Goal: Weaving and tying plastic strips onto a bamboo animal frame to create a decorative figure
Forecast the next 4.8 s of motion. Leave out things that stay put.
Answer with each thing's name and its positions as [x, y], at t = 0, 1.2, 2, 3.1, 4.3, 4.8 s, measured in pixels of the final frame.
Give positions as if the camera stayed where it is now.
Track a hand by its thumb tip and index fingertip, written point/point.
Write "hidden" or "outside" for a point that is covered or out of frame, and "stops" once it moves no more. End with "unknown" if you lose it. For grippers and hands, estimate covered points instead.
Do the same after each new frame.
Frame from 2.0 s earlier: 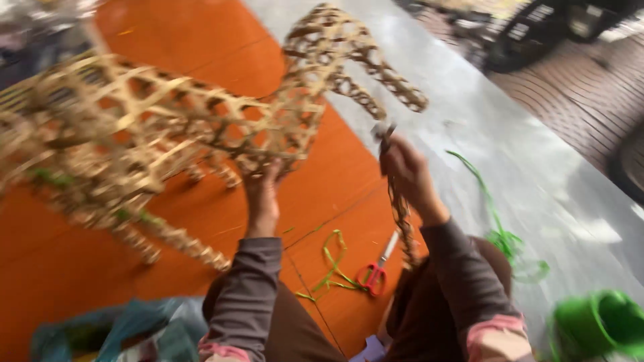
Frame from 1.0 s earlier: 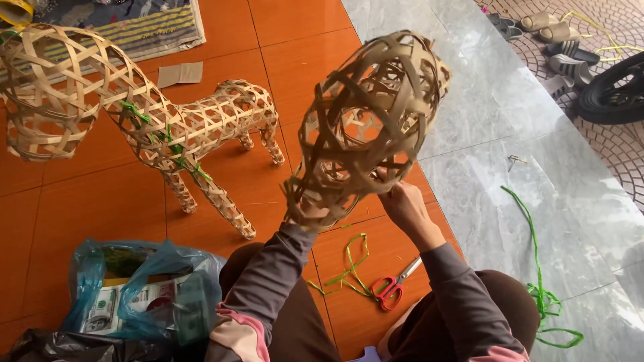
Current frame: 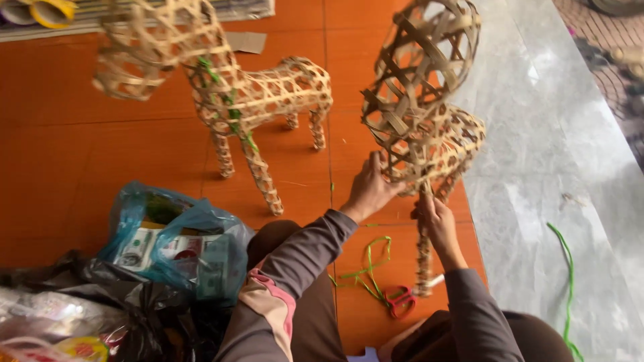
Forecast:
woven bamboo horse frame: [423, 126] [427, 146] [401, 174] [405, 159] [417, 156] [411, 168]
woven bamboo leg tube: [424, 241] [431, 203] [423, 231] [414, 235] [394, 249] [394, 251]
left hand: [405, 184]/[385, 161] [411, 188]/[404, 185] [410, 199]/[411, 192] [403, 200]/[396, 198] [383, 194]/[390, 195] [410, 206]/[385, 196]
right hand: [426, 192]/[418, 208] [414, 205]/[424, 203] [416, 199]/[420, 188] [403, 206]/[412, 205] [385, 209]/[397, 212] [384, 214]/[399, 215]

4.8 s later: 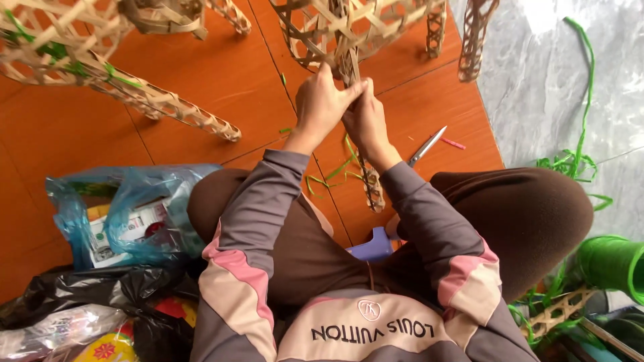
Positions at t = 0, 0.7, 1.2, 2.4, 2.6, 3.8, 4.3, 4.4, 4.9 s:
woven bamboo horse frame: [352, 20] [340, 44] [332, 30] [338, 2] [344, 15] [395, 17] [402, 20] [399, 12] [399, 0]
woven bamboo leg tube: [362, 146] [297, 132] [288, 144] [303, 133] [317, 151] [346, 159] [346, 161] [346, 162] [353, 163]
thin green plastic strip: [342, 166] [342, 166] [345, 147] [423, 115] [456, 111] [372, 150] [371, 151] [371, 151] [375, 159]
left hand: [366, 81]/[331, 79] [319, 88]/[296, 77] [310, 92]/[283, 81] [320, 76]/[298, 71] [333, 79]/[318, 72] [338, 81]/[347, 72] [354, 82]/[357, 69] [353, 81]/[356, 69] [336, 84]/[342, 66]
right hand: [338, 104]/[357, 97] [310, 178]/[301, 179] [314, 171]/[309, 171] [426, 74]/[418, 66] [578, 44]/[593, 30] [361, 81]/[353, 88] [360, 81]/[356, 96] [360, 81]/[355, 96] [369, 77]/[359, 73]

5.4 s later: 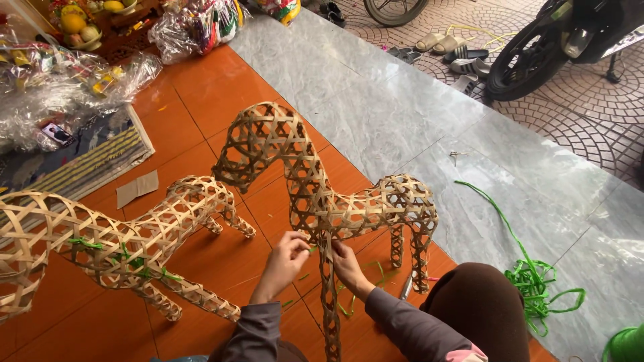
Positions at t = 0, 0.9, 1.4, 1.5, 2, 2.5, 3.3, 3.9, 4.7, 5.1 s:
woven bamboo horse frame: [327, 201] [315, 207] [317, 205] [317, 204] [320, 203] [326, 201] [327, 207] [324, 207] stops
thin green plastic strip: [342, 287] [340, 280] [320, 276] [320, 278] [325, 269] [324, 269] [325, 270] [334, 265] [337, 260] [329, 245]
left hand: [305, 253]/[309, 253] [327, 257]/[322, 256] [320, 257]/[319, 257] [319, 261]/[316, 260] [321, 249]/[316, 248] [313, 252]/[313, 257] [334, 253]/[337, 259] [324, 257]/[328, 254] [326, 257]/[334, 256] [323, 251]/[324, 241]
right hand: [325, 244]/[317, 241] [319, 247]/[318, 255] [321, 260]/[327, 260] [321, 264]/[330, 263] [324, 250]/[317, 245] [342, 245]/[340, 249] [331, 258]/[335, 259] [330, 263]/[335, 264] [334, 253]/[329, 251] [330, 255]/[331, 256]

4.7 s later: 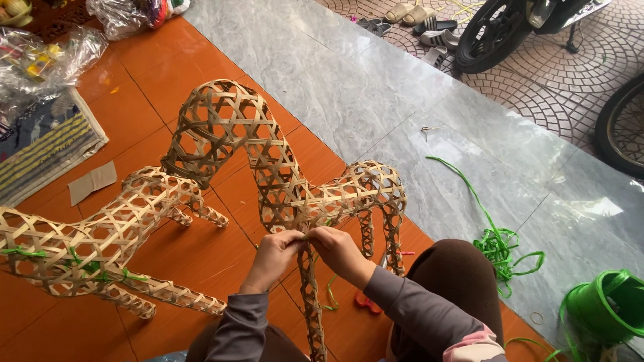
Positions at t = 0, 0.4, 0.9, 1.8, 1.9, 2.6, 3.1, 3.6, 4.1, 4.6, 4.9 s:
woven bamboo horse frame: [297, 193] [294, 190] [294, 193] [292, 190] [292, 190] [265, 198] [273, 209] [282, 213] [301, 221] [287, 226] [275, 226]
woven bamboo leg tube: [310, 294] [310, 295] [311, 297] [311, 300] [309, 300] [317, 304] [320, 311] [331, 297] [318, 304] stops
thin green plastic strip: [314, 246] [304, 232] [304, 238] [304, 242] [304, 241] [296, 238] [303, 246] [307, 238] [316, 226] [268, 241] [266, 237]
red-handled scissors: [370, 299] [370, 299] [370, 299] [370, 299] [370, 299] [370, 299] [383, 289] [381, 288] [379, 284] [351, 293] [353, 289]
left hand: [302, 244]/[311, 243] [299, 238]/[300, 228] [297, 243]/[296, 231] [289, 246]/[293, 237] [287, 247]/[291, 237] [274, 227]/[274, 219] [277, 228]/[279, 224] [285, 227]/[289, 229] [285, 223]/[278, 236] [263, 210]/[270, 213] [259, 210]/[261, 208]
right hand: [311, 239]/[305, 238] [306, 242]/[307, 243] [305, 245]/[302, 241] [309, 237]/[305, 231] [310, 235]/[309, 232] [327, 281]/[336, 287] [366, 301]/[368, 305] [367, 306]/[373, 282] [365, 297]/[378, 276] [345, 295]/[353, 293] [355, 310]/[357, 294]

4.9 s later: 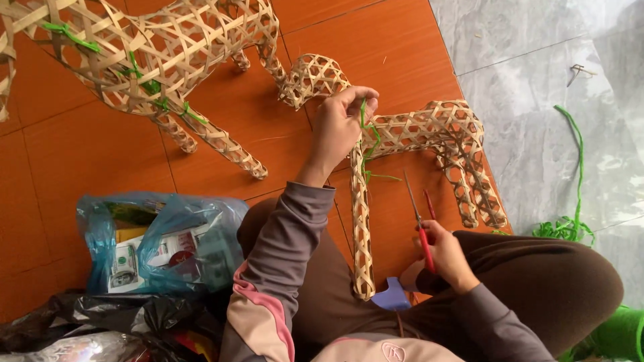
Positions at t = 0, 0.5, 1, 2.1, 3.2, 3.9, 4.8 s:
woven bamboo horse frame: [387, 131] [395, 133] [428, 143] [440, 144] [438, 132] [408, 132] [443, 47]
woven bamboo leg tube: [360, 216] [361, 221] [373, 226] [363, 215] [362, 222] [357, 216] [384, 166]
thin green plastic strip: [370, 139] [382, 152] [394, 161] [432, 104] [421, 150] [422, 146] [452, 128]
red-handled scissors: [421, 226] [388, 173] [384, 177] [417, 225] [414, 232] stops
left hand: [378, 101]/[379, 98] [391, 124]/[397, 118] [421, 148]/[422, 142] [416, 147]/[443, 122] [444, 151]/[441, 153] [401, 140]/[400, 138] [434, 103]/[411, 89]
right hand: [408, 243]/[414, 228] [376, 177]/[388, 166] [367, 169]/[372, 163] [402, 223]/[405, 232] [430, 167]/[436, 158] [441, 157]/[443, 155] [438, 151]/[444, 139]

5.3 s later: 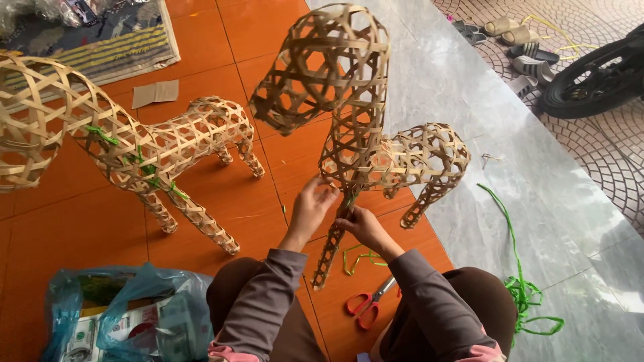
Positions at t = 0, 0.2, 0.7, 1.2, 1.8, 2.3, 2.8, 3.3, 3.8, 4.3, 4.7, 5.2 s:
woven bamboo horse frame: [364, 146] [362, 153] [351, 162] [352, 160] [359, 162] [358, 164] [356, 162] [353, 160] [339, 159] [339, 163] [347, 163] [344, 166]
woven bamboo leg tube: [335, 233] [336, 232] [338, 238] [327, 237] [328, 248] [330, 251] [333, 247] [329, 253] [326, 259] stops
thin green plastic strip: [350, 206] [344, 207] [352, 202] [362, 196] [364, 190] [344, 243] [346, 237] [356, 228] [338, 244] [341, 222] [331, 239] [330, 238]
left hand: [340, 191]/[332, 184] [327, 179]/[327, 172] [346, 183]/[348, 182] [344, 181]/[347, 174] [351, 187]/[355, 181] [348, 192]/[355, 180] [344, 187]/[346, 187] [335, 202]/[337, 198] [347, 197]/[348, 196] [342, 199]/[344, 202] [344, 205]/[339, 207] [337, 200]/[337, 203]
right hand: [328, 224]/[339, 225] [327, 225]/[339, 224] [330, 234]/[341, 232] [359, 206]/[354, 202] [360, 196]/[361, 197] [351, 195]/[348, 187] [355, 193]/[351, 191] [352, 193]/[348, 192] [349, 199]/[343, 188] [349, 199]/[340, 193] [341, 207]/[345, 207] [341, 203]/[338, 198]

